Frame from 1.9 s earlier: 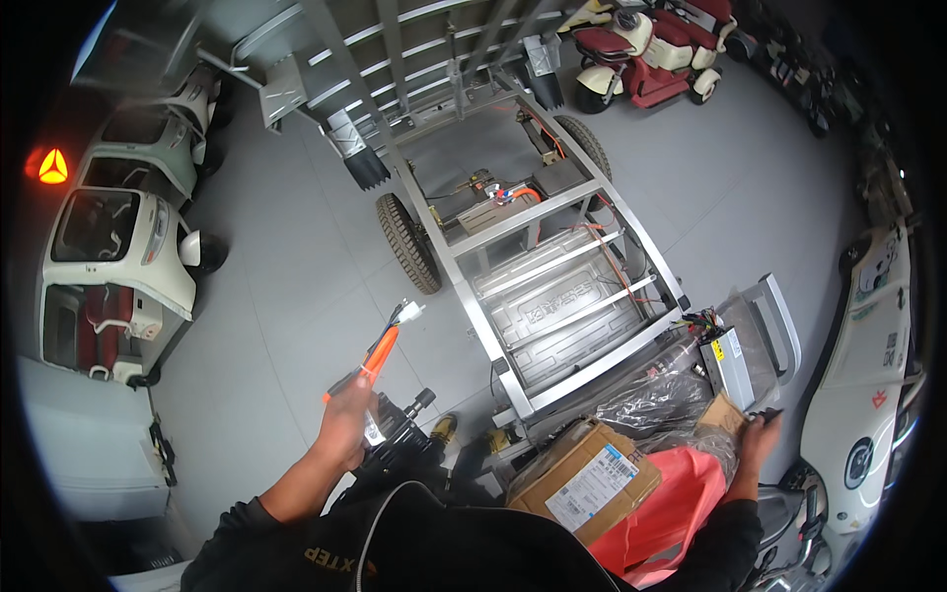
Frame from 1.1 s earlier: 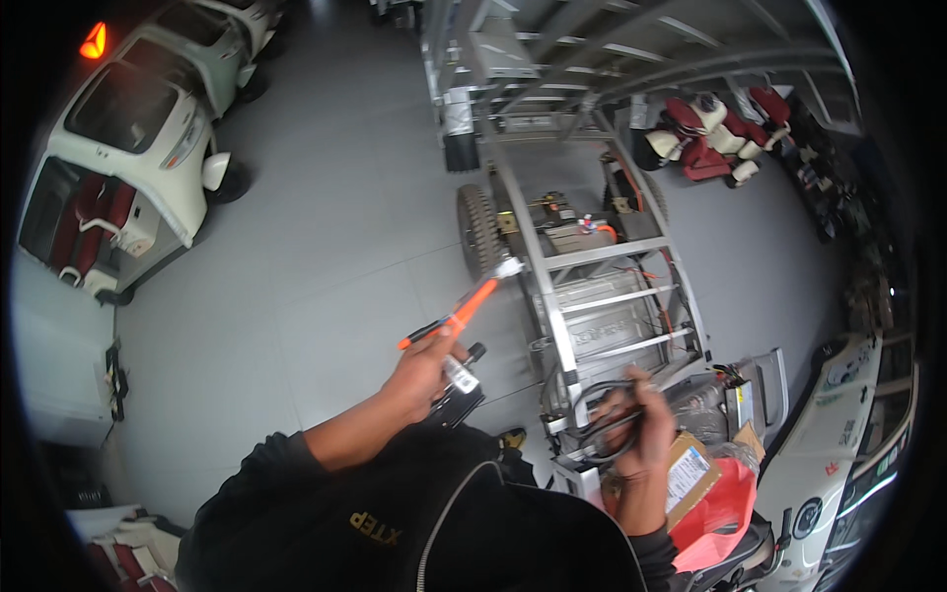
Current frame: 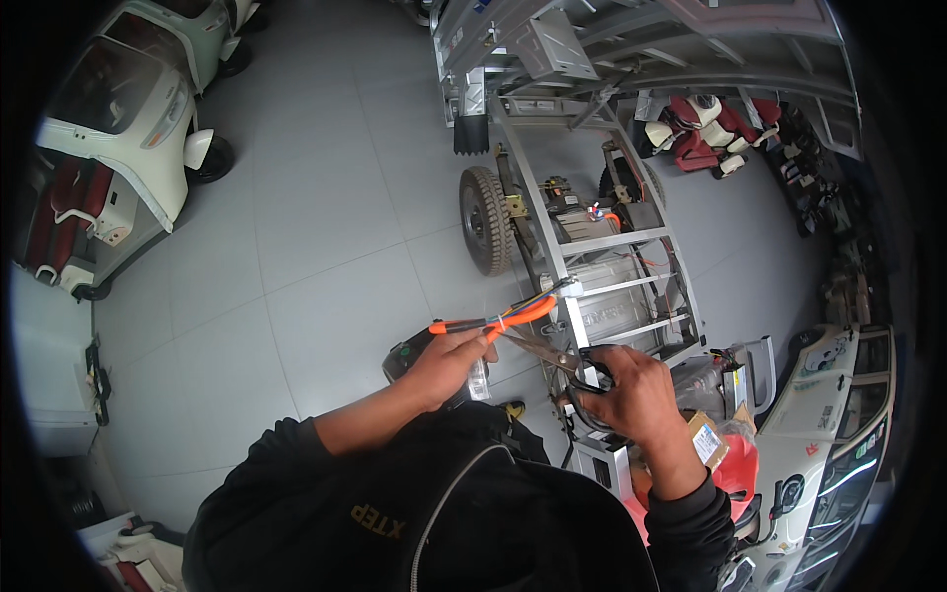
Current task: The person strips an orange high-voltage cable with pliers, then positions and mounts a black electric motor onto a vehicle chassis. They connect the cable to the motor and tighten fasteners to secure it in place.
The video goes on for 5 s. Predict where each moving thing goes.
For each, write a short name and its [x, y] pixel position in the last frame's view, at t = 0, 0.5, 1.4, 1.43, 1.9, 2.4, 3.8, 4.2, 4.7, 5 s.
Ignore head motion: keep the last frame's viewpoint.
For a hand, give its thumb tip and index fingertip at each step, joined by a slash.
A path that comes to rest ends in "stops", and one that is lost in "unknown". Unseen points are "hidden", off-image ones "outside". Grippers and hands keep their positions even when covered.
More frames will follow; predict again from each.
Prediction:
black electric motor with orange cable: [429, 367] [437, 370] [438, 371] [439, 371] [438, 369] [444, 372] [445, 367] [436, 385] [458, 398] [486, 417]
black-handled metal scissors: [565, 363] [569, 370] [547, 365] [547, 366] [569, 371] [637, 392] [652, 466] [671, 482] [732, 427] [712, 418]
small black shaft cap: hidden hidden hidden hidden hidden hidden hidden [480, 362] [494, 365] [514, 381]
left hand: [483, 338]/[492, 358] [499, 348]/[508, 353] [498, 352]/[501, 346] [498, 352]/[501, 345] [501, 355]/[501, 340] [496, 346]/[506, 355] [468, 381]/[469, 395] [453, 327]/[450, 349] [457, 339]/[461, 362] [473, 361]/[479, 383]
right hand: [576, 397]/[602, 360] [580, 400]/[609, 386] [559, 387]/[583, 377] [560, 388]/[583, 378] [584, 396]/[600, 385] [610, 397]/[616, 404] [635, 458]/[644, 463] [659, 482]/[668, 485] [731, 433]/[735, 430] [712, 422]/[716, 422]

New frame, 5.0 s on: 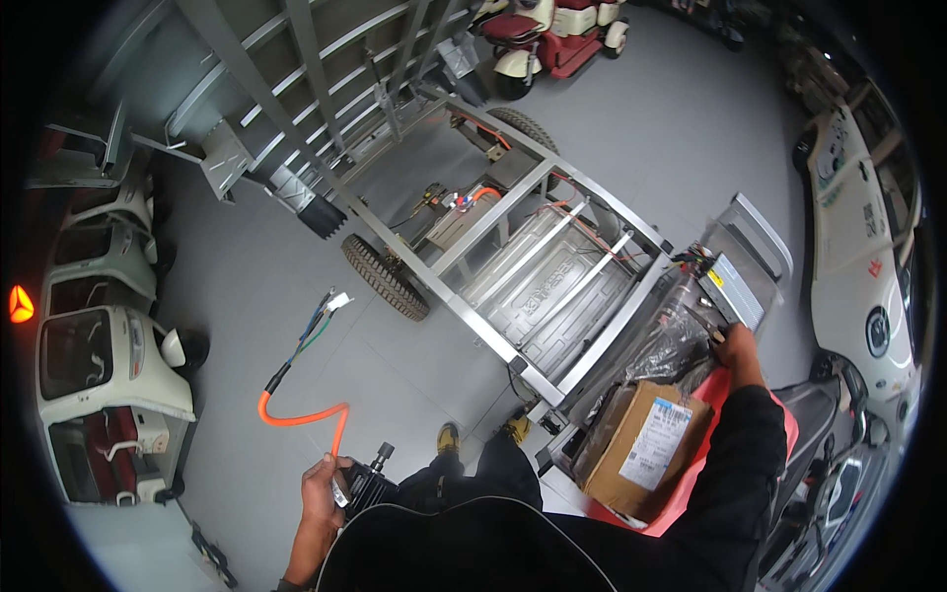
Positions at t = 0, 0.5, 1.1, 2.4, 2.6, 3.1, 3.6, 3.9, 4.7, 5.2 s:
black electric motor with orange cable: [365, 491] [375, 483] [362, 487] outside outside outside [812, 579] hidden [890, 441] [890, 363]
small black shaft cap: [385, 450] [399, 441] hidden hidden hidden hidden hidden hidden [874, 403] [862, 337]
left hand: [327, 454]/[348, 466] [344, 443]/[364, 456] [410, 514]/[417, 516] outside outside outside [825, 564]/[818, 568] unknown
right hand: [716, 342]/[724, 337] [716, 321]/[717, 308] [427, 518]/[441, 512] outside unknown

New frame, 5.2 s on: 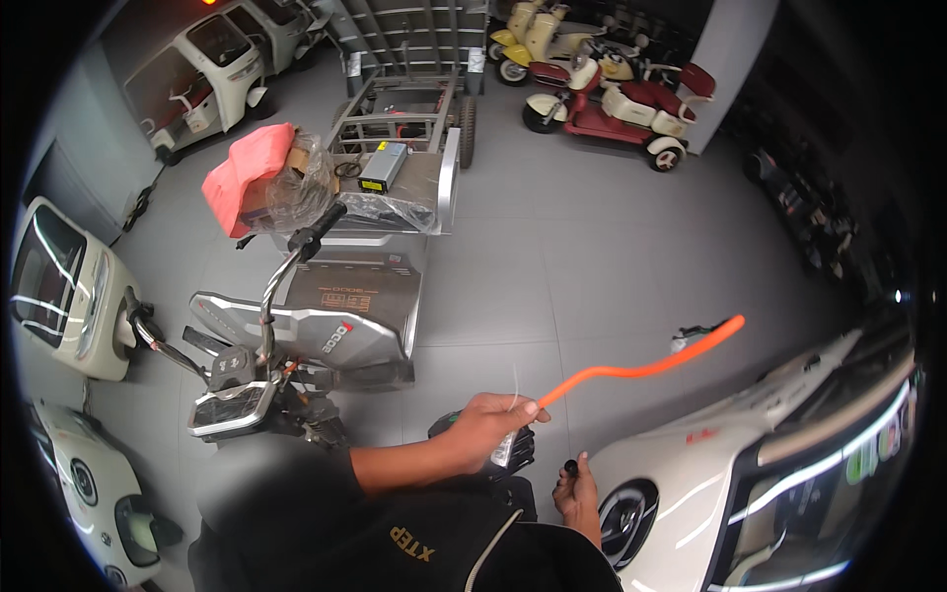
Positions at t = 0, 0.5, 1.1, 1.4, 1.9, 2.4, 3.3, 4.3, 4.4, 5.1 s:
black electric motor with orange cable: [485, 444] [547, 270] [513, 156] [510, 97] [500, 58] [463, 49] [446, 76] [404, 85] stops
small black shaft cap: [571, 469] [624, 239] [446, 95] [446, 95] [446, 95] [446, 95] [446, 95] hidden hidden hidden
left hand: [534, 404]/[545, 418] [536, 227]/[547, 237] [506, 131]/[516, 136] [485, 76]/[494, 82] [451, 50]/[461, 50] [420, 69]/[429, 68] [413, 68]/[425, 63] [420, 54]/[417, 58] [421, 55]/[418, 58] [428, 54]/[423, 57]
right hand: [585, 452]/[571, 465] [622, 235]/[621, 240] [510, 91]/[511, 72] [530, 121]/[523, 148] [506, 48]/[486, 61] [474, 43]/[461, 35] [444, 83]/[436, 94] [404, 84]/[404, 92] stops

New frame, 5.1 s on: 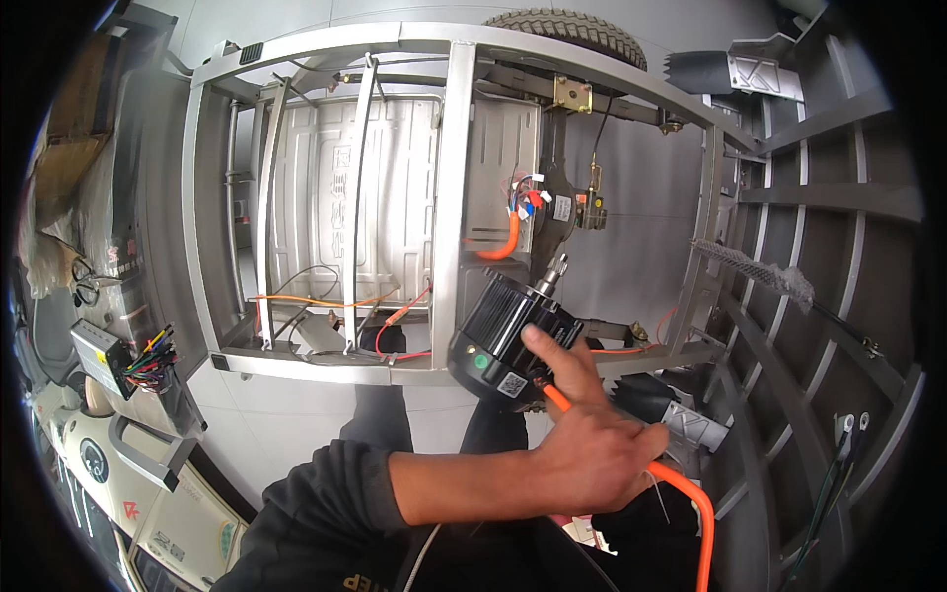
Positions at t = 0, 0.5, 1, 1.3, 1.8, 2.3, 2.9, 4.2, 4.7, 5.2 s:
black electric motor with orange cable: [512, 343] [539, 359] [535, 378] [540, 362] [605, 305] [623, 288] [601, 289] [580, 271] [586, 272] [590, 268]
left hand: [639, 470]/[629, 452] [654, 482]/[647, 461] [634, 502]/[668, 469] [644, 490]/[680, 449] [678, 350]/[664, 353] [490, 263]/[508, 207] [533, 155]/[519, 111] [530, 152]/[498, 102] unknown
right hand: [534, 330]/[526, 309] [553, 352]/[563, 327] [586, 386]/[552, 357] [588, 380]/[559, 350] [626, 315]/[623, 302] [616, 294]/[645, 269] [600, 292]/[606, 270] [582, 266]/[579, 260] [588, 265]/[586, 262] [593, 264]/[589, 255]

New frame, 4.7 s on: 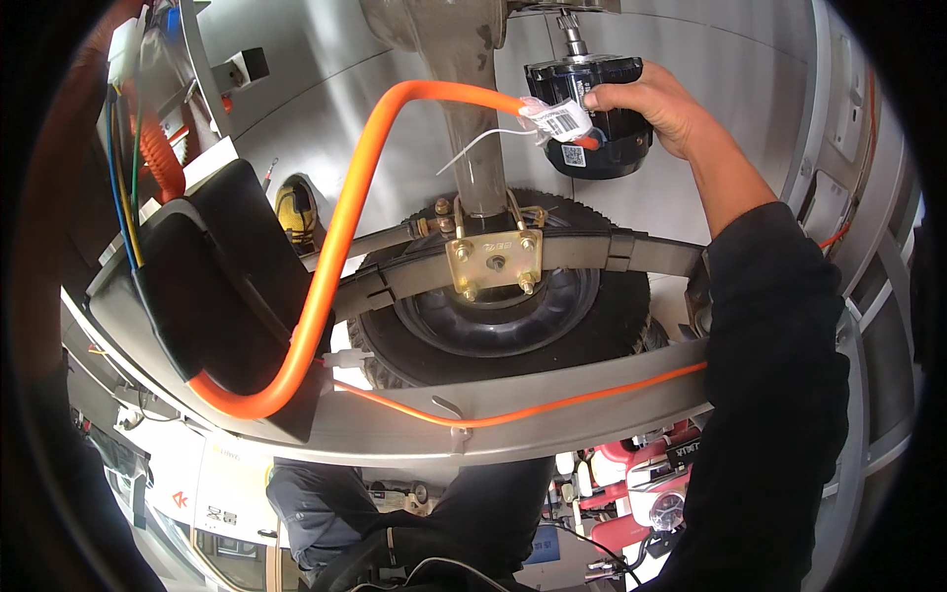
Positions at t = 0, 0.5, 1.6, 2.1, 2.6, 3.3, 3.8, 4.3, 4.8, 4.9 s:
black electric motor with orange cable: [589, 115] [598, 106] hidden [585, 79] [584, 80] [583, 80] [581, 77] [586, 82] [588, 78] [588, 74]

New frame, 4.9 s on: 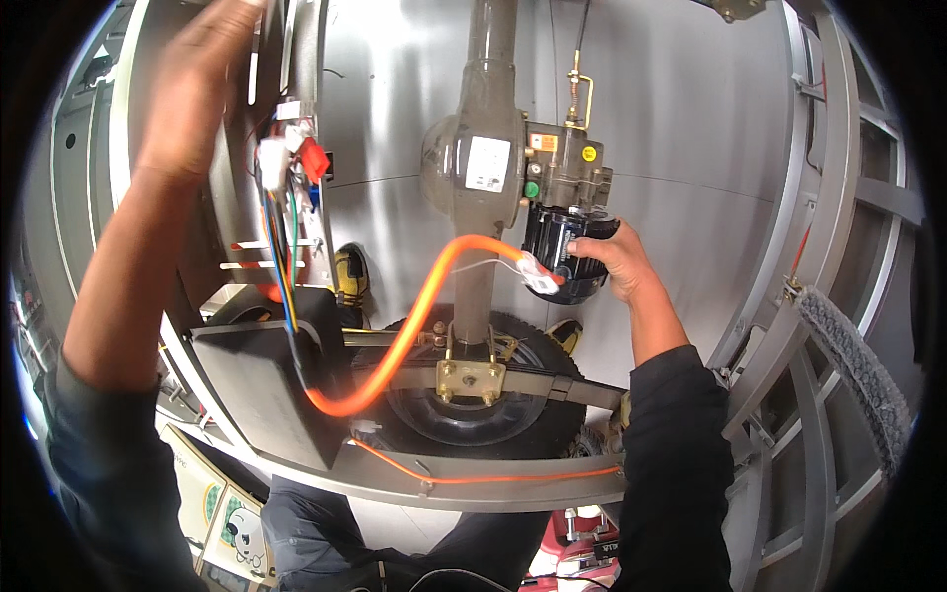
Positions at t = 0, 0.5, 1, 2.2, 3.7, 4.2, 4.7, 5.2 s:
black electric motor with orange cable: [568, 253] [568, 252] [567, 249] [571, 247] [495, 298] stops
left hand: [282, 9]/outside [566, 303]/[532, 295] [586, 295]/[559, 240] [587, 286]/[552, 228] outside unknown
right hand: [576, 246]/[572, 224] [575, 248]/[572, 221] [576, 247]/[574, 219] [573, 241]/[571, 218] [743, 257]/[727, 263] outside [229, 383]/[245, 376] [354, 417]/[436, 389]

